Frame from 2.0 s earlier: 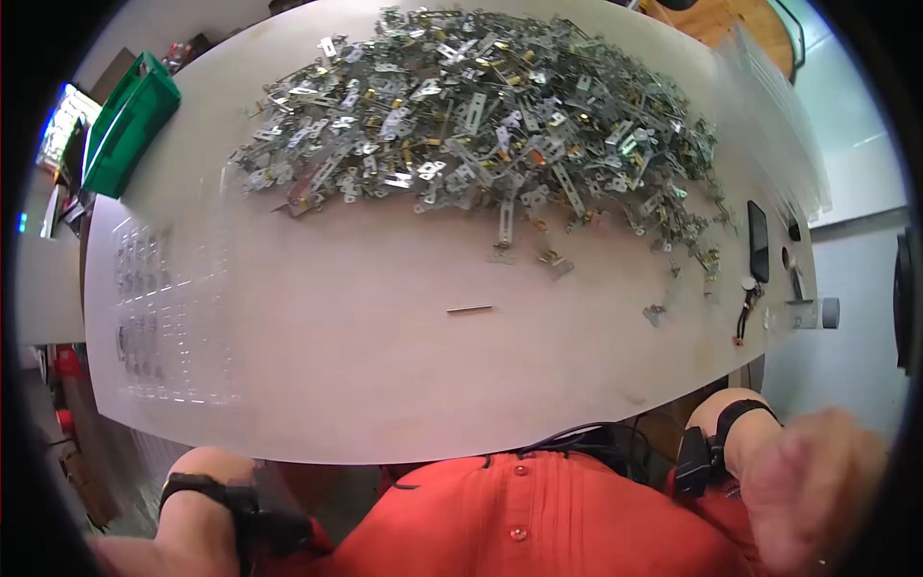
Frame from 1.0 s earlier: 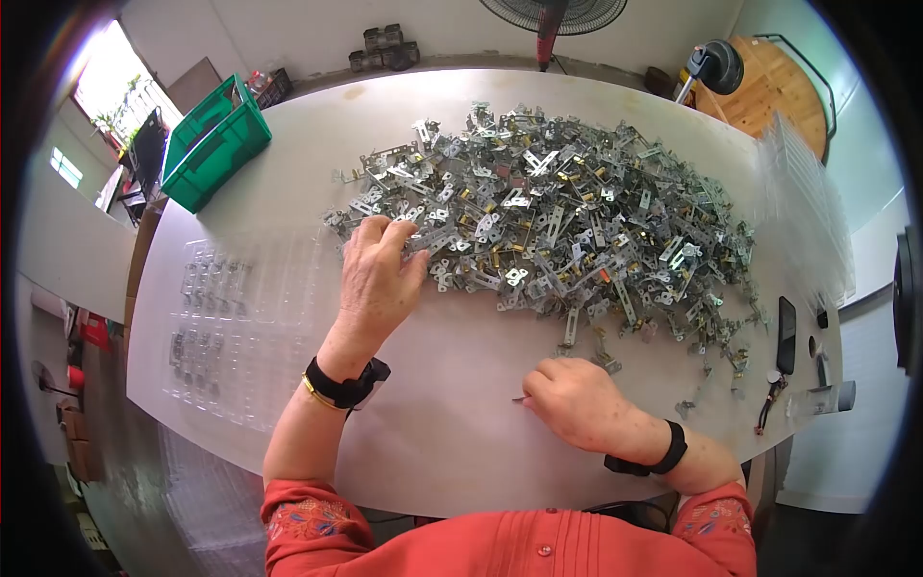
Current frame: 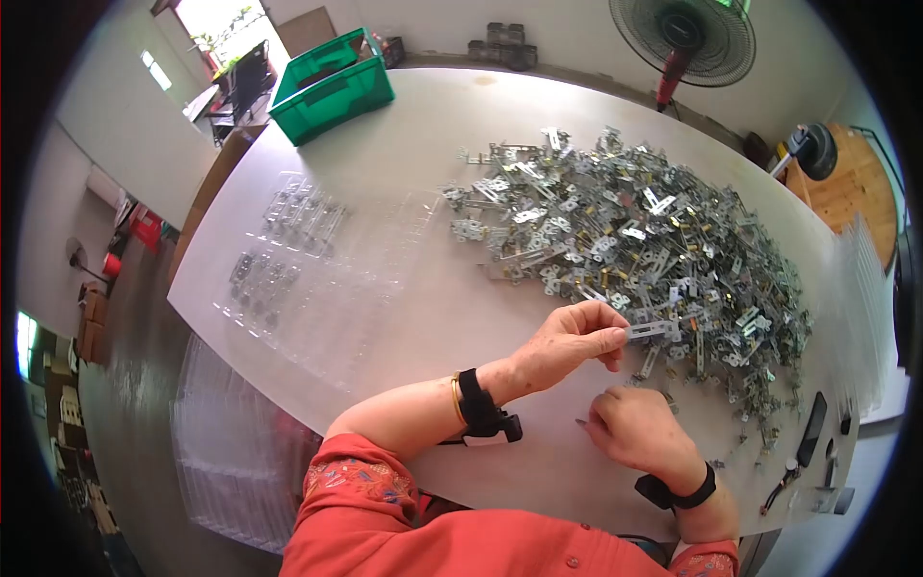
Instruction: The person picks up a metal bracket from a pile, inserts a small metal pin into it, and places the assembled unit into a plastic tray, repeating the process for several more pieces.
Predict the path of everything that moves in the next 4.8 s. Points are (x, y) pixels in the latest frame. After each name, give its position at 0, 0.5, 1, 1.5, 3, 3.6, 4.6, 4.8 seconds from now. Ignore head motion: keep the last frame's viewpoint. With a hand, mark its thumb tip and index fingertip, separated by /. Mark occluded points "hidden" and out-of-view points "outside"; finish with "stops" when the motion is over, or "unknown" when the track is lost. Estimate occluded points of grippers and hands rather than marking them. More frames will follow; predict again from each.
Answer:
small metal pin: (581, 423) (590, 409) (593, 415) (607, 398) (654, 359) (649, 356) (638, 365) (640, 368)
slotted metal bracket: (649, 330) (638, 339) (632, 326) (630, 324) (615, 375) (602, 358) (621, 368) (622, 367)
left hand: (622, 335)/(626, 332) (609, 338)/(614, 337) (605, 329)/(612, 326) (605, 323)/(611, 323) (621, 355)/(626, 374) (614, 329)/(609, 358) (622, 363)/(612, 375) (621, 367)/(610, 375)
right hand: (593, 424)/(605, 421) (604, 414)/(606, 406) (604, 423)/(611, 410) (614, 407)/(622, 400) (653, 370)/(656, 356) (648, 375)/(656, 363) (642, 380)/(638, 373) (643, 379)/(644, 377)

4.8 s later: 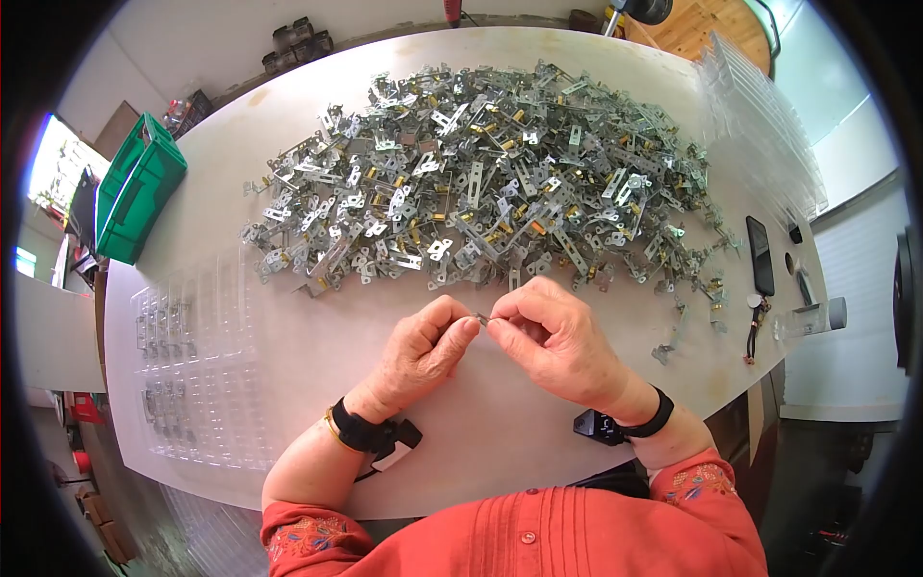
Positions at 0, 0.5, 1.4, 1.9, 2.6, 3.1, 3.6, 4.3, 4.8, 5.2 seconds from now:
small metal pin: (486, 317) (498, 291) (474, 285) (467, 280) (475, 325) (522, 232) (496, 262) (467, 299) (468, 301) (493, 269)
slotted metal bracket: (476, 320) (447, 306) (438, 299) (451, 296) (443, 323) (457, 267) (444, 289) (440, 320) (464, 316) (479, 329)
left hand: (472, 322)/(470, 333) (427, 283)/(448, 314) (422, 283)/(440, 309) (433, 288)/(445, 313) (433, 291)/(452, 324) (434, 317)/(453, 263) (423, 296)/(454, 288) (434, 291)/(454, 311) (461, 314)/(465, 330) (470, 323)/(477, 340)
right hand: (499, 326)/(501, 321) (511, 306)/(508, 301) (492, 296)/(496, 296) (479, 288)/(470, 293) (491, 326)/(490, 317) (531, 248)/(518, 247) (513, 270)/(509, 265) (489, 312)/(489, 298) (482, 321)/(482, 312) (501, 283)/(504, 286)

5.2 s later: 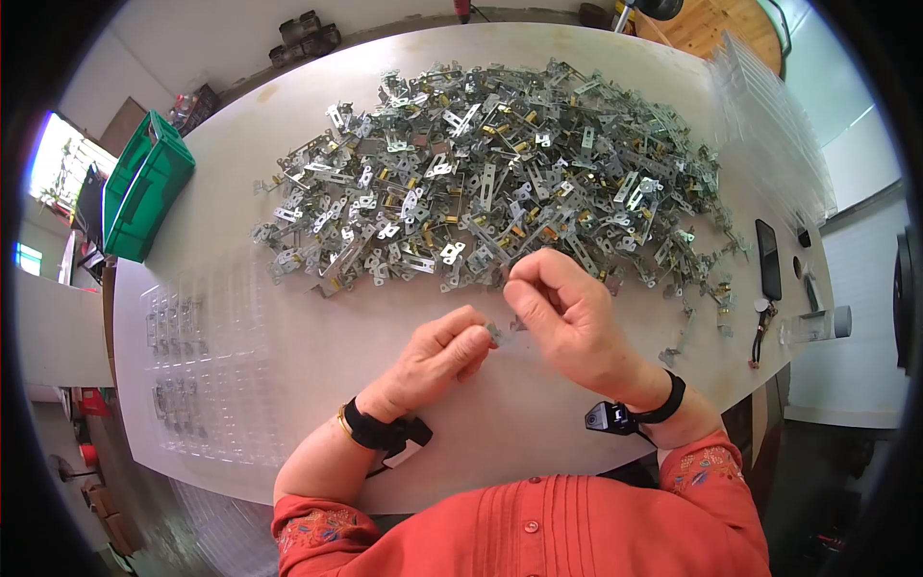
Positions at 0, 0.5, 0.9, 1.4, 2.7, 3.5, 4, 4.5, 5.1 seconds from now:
small metal pin: (506, 277) (486, 296) (489, 299) (487, 306) (485, 299) (493, 294) (484, 323) (475, 331) (470, 412)
slotted metal bracket: (490, 333) (449, 321) (449, 327) (472, 325) (481, 331) (477, 292) (489, 307) (458, 282) (458, 280)
left hand: (483, 328)/(489, 343) (436, 293)/(465, 312) (442, 301)/(463, 314) (460, 320)/(474, 331) (463, 323)/(486, 317) (464, 321)/(479, 311) (475, 328)/(473, 309) (449, 310)/(446, 292) (446, 310)/(462, 300)
right hand: (514, 291)/(517, 293) (503, 310)/(509, 311) (508, 310)/(514, 309) (508, 310)/(510, 308) (497, 311)/(498, 306) (518, 303)/(519, 295) (495, 334)/(502, 327) (490, 340)/(493, 348) (482, 415)/(489, 426)

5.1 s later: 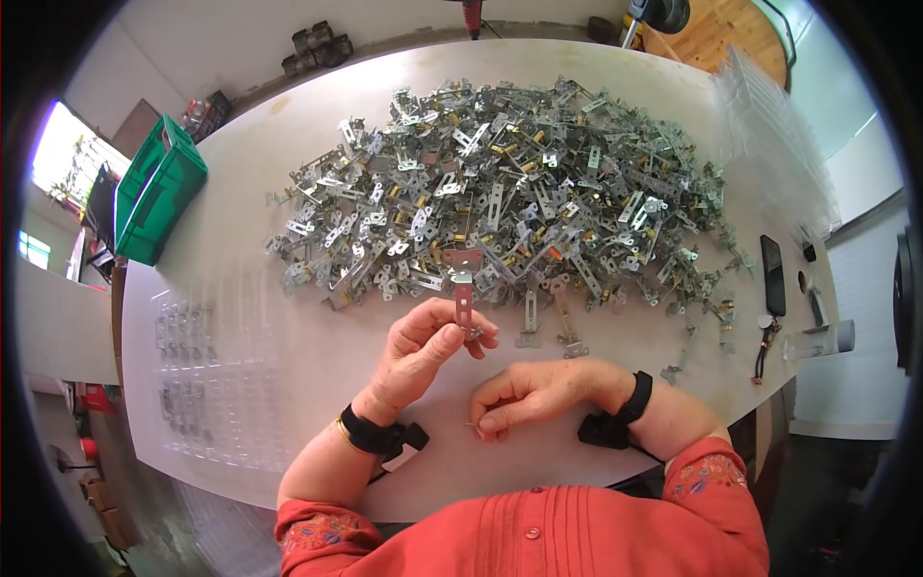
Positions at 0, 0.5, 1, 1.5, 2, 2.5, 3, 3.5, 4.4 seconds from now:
slotted metal bracket: (464, 299) (483, 322) (478, 298) (373, 274) (187, 331) (192, 396) (194, 400) (202, 397) hidden
left hand: (452, 327)/(468, 317) (472, 335)/(481, 337) (463, 324)/(480, 323) (367, 293)/(376, 306) (195, 341)/(191, 351) (200, 404)/(197, 412) (208, 406)/(206, 415) (211, 412)/(207, 413) (516, 472)/(531, 429)
right hand: (484, 429)/(492, 439) (480, 416)/(484, 428) (479, 420)/(475, 425) (477, 415)/(474, 424) (478, 417)/(475, 426) (480, 415)/(475, 423) (476, 415)/(476, 423) (476, 418)/(476, 426) (492, 433)/(479, 432)

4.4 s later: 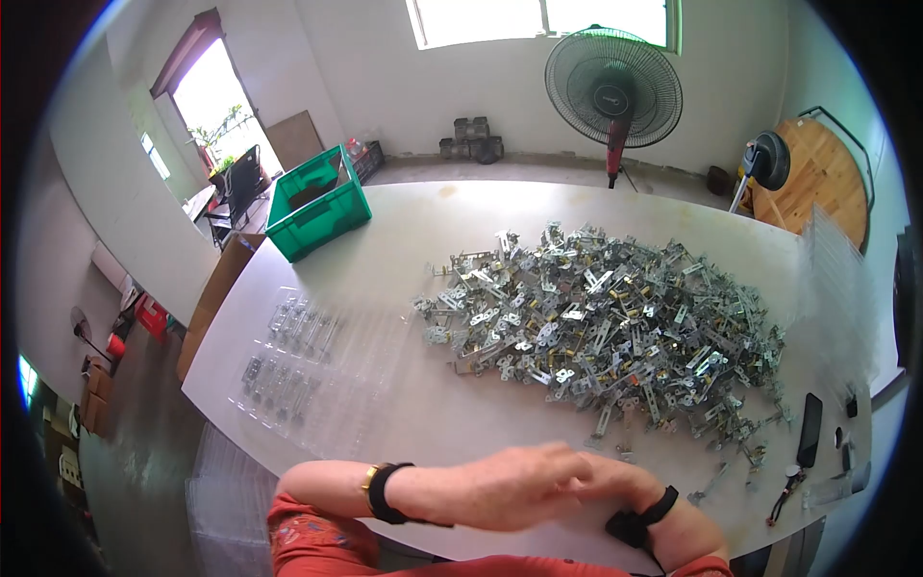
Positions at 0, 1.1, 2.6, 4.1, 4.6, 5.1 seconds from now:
small metal pin: hidden (531, 485) hidden (542, 483) (587, 450) (573, 424)
left hand: (567, 503)/(588, 475) (463, 303)/(464, 303) (499, 345)/(496, 344) (546, 407)/(544, 421) (551, 415)/(551, 426) (553, 411)/(550, 431)

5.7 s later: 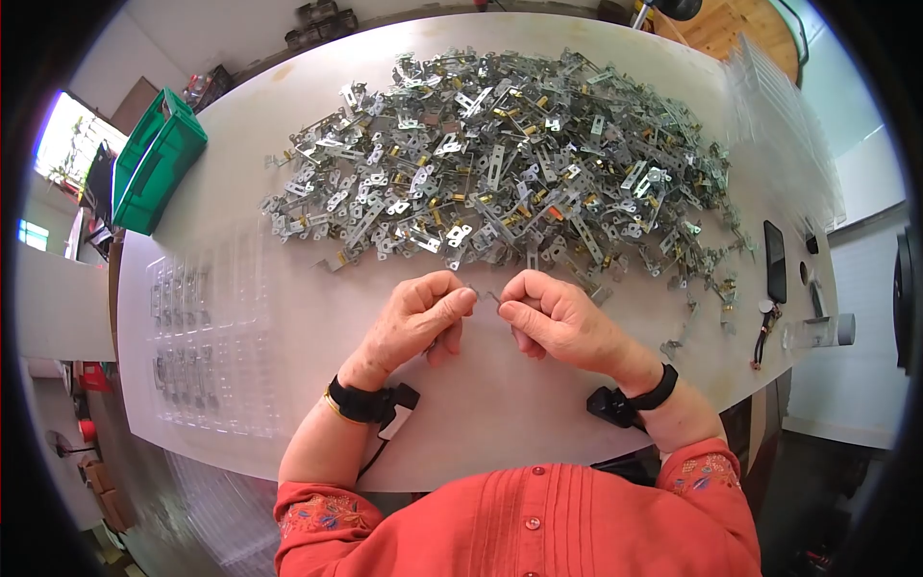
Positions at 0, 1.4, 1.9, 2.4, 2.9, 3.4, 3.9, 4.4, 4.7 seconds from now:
small metal pin: (495, 299) (496, 295) (497, 296) (494, 302) (516, 308) (500, 309) (542, 256) (506, 290) (498, 299)
slotted metal bracket: (454, 310) (451, 310) (453, 314) (491, 324) (457, 329) (462, 331) (480, 273) (451, 306) (460, 311)
left hand: (471, 291)/(464, 317) (454, 279)/(461, 313) (464, 291)/(464, 319) (489, 320)/(474, 342) (476, 304)/(469, 335) (463, 287)/(478, 340) (448, 283)/(467, 243) (435, 276)/(460, 279) (462, 288)/(476, 300)
right hand: (506, 309)/(506, 314) (508, 308)/(507, 311) (508, 309)/(510, 313) (512, 307)/(500, 313) (522, 318)/(526, 310) (511, 330)/(512, 320) (550, 270)/(538, 265) (516, 303)/(513, 303) (513, 312)/(514, 315)

